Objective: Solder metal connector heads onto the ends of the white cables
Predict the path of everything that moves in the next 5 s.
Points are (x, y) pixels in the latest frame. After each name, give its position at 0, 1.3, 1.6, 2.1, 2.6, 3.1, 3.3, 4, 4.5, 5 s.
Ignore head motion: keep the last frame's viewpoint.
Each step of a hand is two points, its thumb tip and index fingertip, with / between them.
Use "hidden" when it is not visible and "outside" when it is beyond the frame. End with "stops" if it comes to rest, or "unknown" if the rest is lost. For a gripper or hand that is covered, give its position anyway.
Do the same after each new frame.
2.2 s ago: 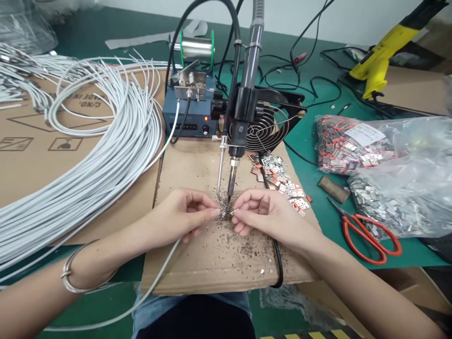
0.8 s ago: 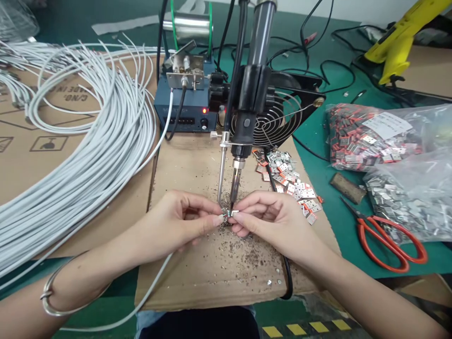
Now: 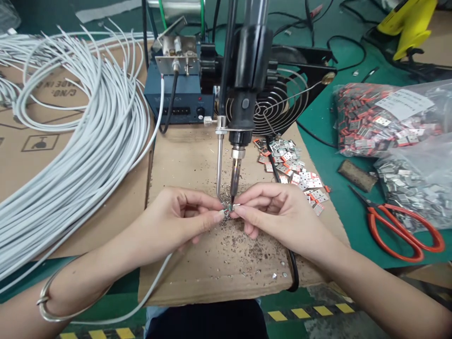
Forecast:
white cable: (160, 274) (159, 275) (158, 276) (154, 282) (155, 280) stops
left hand: (229, 218)/(226, 218) (229, 219)/(225, 222) (227, 217)/(225, 218) (226, 218)/(220, 226) stops
right hand: (228, 228)/(235, 210) (229, 225)/(236, 210) (227, 230)/(236, 213) (228, 233)/(233, 213) (232, 232)/(234, 211) (235, 235)/(238, 212) (233, 232)/(237, 211) (231, 230)/(236, 212) (233, 223)/(236, 212) (232, 226)/(237, 211)

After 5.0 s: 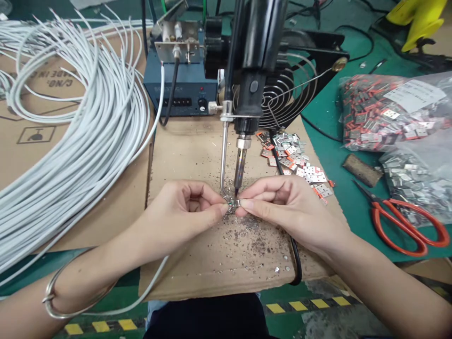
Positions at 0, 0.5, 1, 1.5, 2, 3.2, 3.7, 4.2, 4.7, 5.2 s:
white cable: (158, 272) (158, 271) (158, 272) (160, 269) (158, 274) (160, 276) (161, 275) (162, 275) (154, 305) (236, 275)
metal connector head: (237, 203) (237, 203) (238, 204) (237, 202) (237, 205) (236, 206) (238, 206) (236, 206) (239, 224) (256, 271)
red-handled scissors: (397, 219) (397, 219) (397, 219) (397, 219) (397, 219) (397, 219) (397, 219) (397, 219) (397, 219) (407, 221)
left hand: (231, 209)/(224, 218) (233, 212)/(224, 220) (233, 211)/(225, 221) (232, 211)/(223, 220) (232, 212)/(224, 220) (235, 214)/(226, 220) (233, 223)/(228, 222) (233, 217)/(226, 219) (236, 230)/(231, 237) (230, 278)/(235, 289)
right hand: (235, 220)/(240, 204) (236, 217)/(240, 205) (234, 217)/(239, 205) (235, 219)/(240, 205) (235, 225)/(239, 206) (235, 223)/(239, 208) (234, 217)/(238, 209) (234, 224)/(241, 210) (236, 233)/(236, 229) (401, 232)/(417, 241)

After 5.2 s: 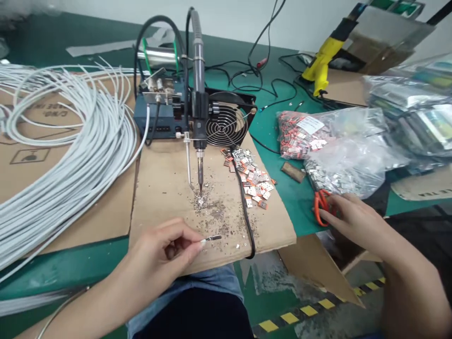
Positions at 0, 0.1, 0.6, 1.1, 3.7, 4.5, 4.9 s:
white cable: (202, 243) (201, 245) outside outside outside outside outside
metal connector head: (215, 238) (214, 240) (220, 263) (215, 282) (214, 289) (215, 287) (218, 283)
red-handled scissors: (321, 202) (319, 203) (286, 308) (275, 312) (266, 313) (261, 310) (263, 307)
left hand: (198, 244)/(202, 254) (197, 246)/(202, 255) (196, 267)/(207, 266) (181, 277)/(201, 279) (180, 279)/(198, 285) (185, 281)/(200, 283) (188, 277)/(204, 277)
right hand: (317, 210)/(327, 215) (320, 211)/(332, 220) (284, 332)/(259, 327) (267, 310)/(251, 313) (272, 333)/(254, 310) (276, 323)/(254, 298) (278, 315)/(256, 295)

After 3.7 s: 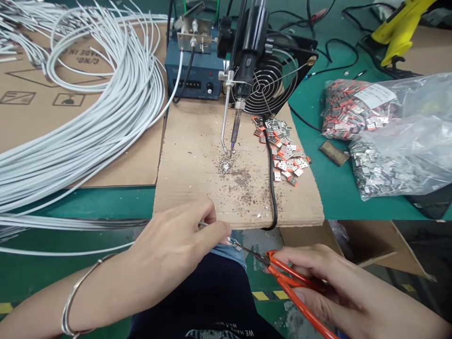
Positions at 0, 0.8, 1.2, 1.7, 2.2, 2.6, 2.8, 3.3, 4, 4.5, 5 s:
white cable: (92, 252) (97, 249) (99, 249) (95, 250) (113, 245) (112, 247) (111, 247) (113, 247) (50, 284) (62, 284) (15, 298)
metal connector head: (236, 244) (238, 242) (240, 239) (247, 232) (257, 239) (252, 248) (252, 255) (256, 272) (247, 212) (251, 220) (234, 229)
red-handled scissors: (286, 276) (284, 271) (286, 269) (358, 190) (373, 186) stops
left hand: (205, 228)/(219, 238) (209, 230)/(221, 236) (211, 228)/(227, 232) (216, 224)/(229, 226) (233, 234)/(236, 233) (230, 242)/(235, 243) (229, 245)/(234, 249) (224, 246)/(237, 259) (228, 226)/(238, 224) (229, 234)/(244, 231) (223, 241)/(240, 244)
right hand: (289, 294)/(270, 272) (300, 285)/(275, 261) (302, 279)/(277, 259) (356, 202)/(351, 189) unknown

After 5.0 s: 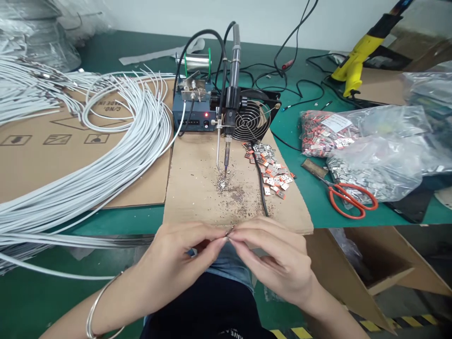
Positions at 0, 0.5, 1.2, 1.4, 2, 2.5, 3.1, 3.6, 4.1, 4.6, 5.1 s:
white cable: (81, 278) (84, 273) (83, 270) (92, 270) (103, 269) (91, 269) (98, 269) (96, 276) (97, 274) (185, 241) (197, 213)
metal connector head: (230, 233) (222, 228) (222, 221) (227, 222) (227, 228) (229, 223) (233, 223) (238, 223) (238, 228) (229, 196) (230, 179)
left hand: (222, 244)/(235, 244) (213, 238)/(218, 247) (215, 228)/(222, 227) (214, 235)/(223, 230) (220, 231)/(225, 236) (224, 230)/(230, 233) (233, 224)/(226, 233) (236, 239)/(233, 237) (235, 239)/(238, 239) (222, 205)/(219, 212) (224, 186)/(219, 191)
right hand: (235, 240)/(230, 242) (226, 235)/(222, 239) (222, 234)/(220, 241) (221, 236)/(219, 252) (224, 236)/(231, 245) (230, 235)/(228, 244) (232, 223)/(235, 226) (243, 229)/(239, 229) (242, 232)/(243, 233) (228, 200)/(229, 198) (227, 183)/(231, 182)

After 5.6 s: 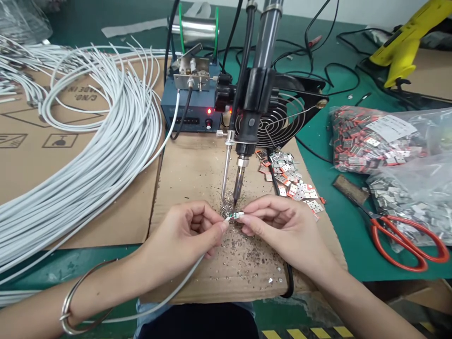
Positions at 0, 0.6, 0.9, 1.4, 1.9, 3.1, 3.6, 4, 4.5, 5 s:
white cable: (186, 278) (225, 249) (231, 270) (232, 284) (235, 287) hidden (199, 272) (183, 273) (176, 271) (180, 266)
metal connector head: (239, 216) (241, 245) (243, 265) (243, 280) (250, 280) hidden (216, 267) (202, 267) (194, 263) (197, 260)
brown cleaning sponge: (350, 189) (350, 189) (350, 189) (350, 189) (350, 189) (345, 184) (250, 203) (249, 211) (241, 229) (262, 221)
left hand: (231, 226)/(224, 234) (228, 256)/(221, 266) (233, 276)/(228, 289) (230, 292)/(224, 308) (230, 296)/(226, 309) unknown
right hand: (238, 220)/(242, 218) (242, 250)/(239, 250) (249, 271)/(241, 265) (251, 289)/(249, 292) (259, 286)/(264, 295) (347, 186)/(357, 188) (241, 207)/(260, 215) (255, 226)/(248, 219) (246, 232)/(236, 227) (266, 228)/(261, 222)

